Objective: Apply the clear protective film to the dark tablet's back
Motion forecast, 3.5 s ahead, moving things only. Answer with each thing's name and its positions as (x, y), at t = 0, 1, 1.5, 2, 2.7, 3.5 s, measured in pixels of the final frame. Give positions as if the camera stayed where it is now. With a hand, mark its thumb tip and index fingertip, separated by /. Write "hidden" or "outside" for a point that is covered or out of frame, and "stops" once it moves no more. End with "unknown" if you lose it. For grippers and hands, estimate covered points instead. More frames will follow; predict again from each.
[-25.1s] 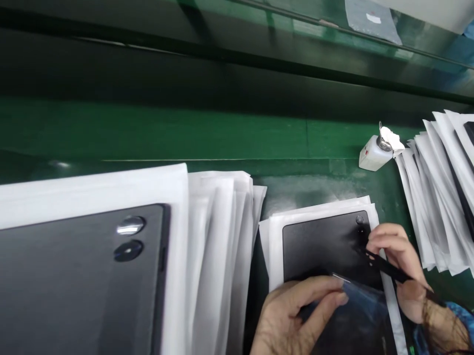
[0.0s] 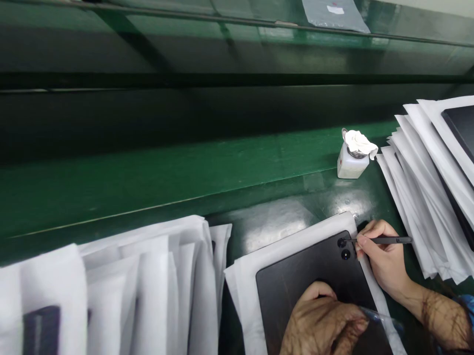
black tweezers: (381, 241) (404, 257) (405, 256) (416, 268) (388, 246) (390, 245)
clear plastic film sheet: (376, 325) hidden hidden (358, 318) (385, 346) (390, 334)
right hand: (357, 239)/(366, 244) (386, 281)/(400, 278) (388, 282)/(397, 276) (394, 298)/(410, 291) (372, 245)/(379, 249) (372, 244)/(380, 248)

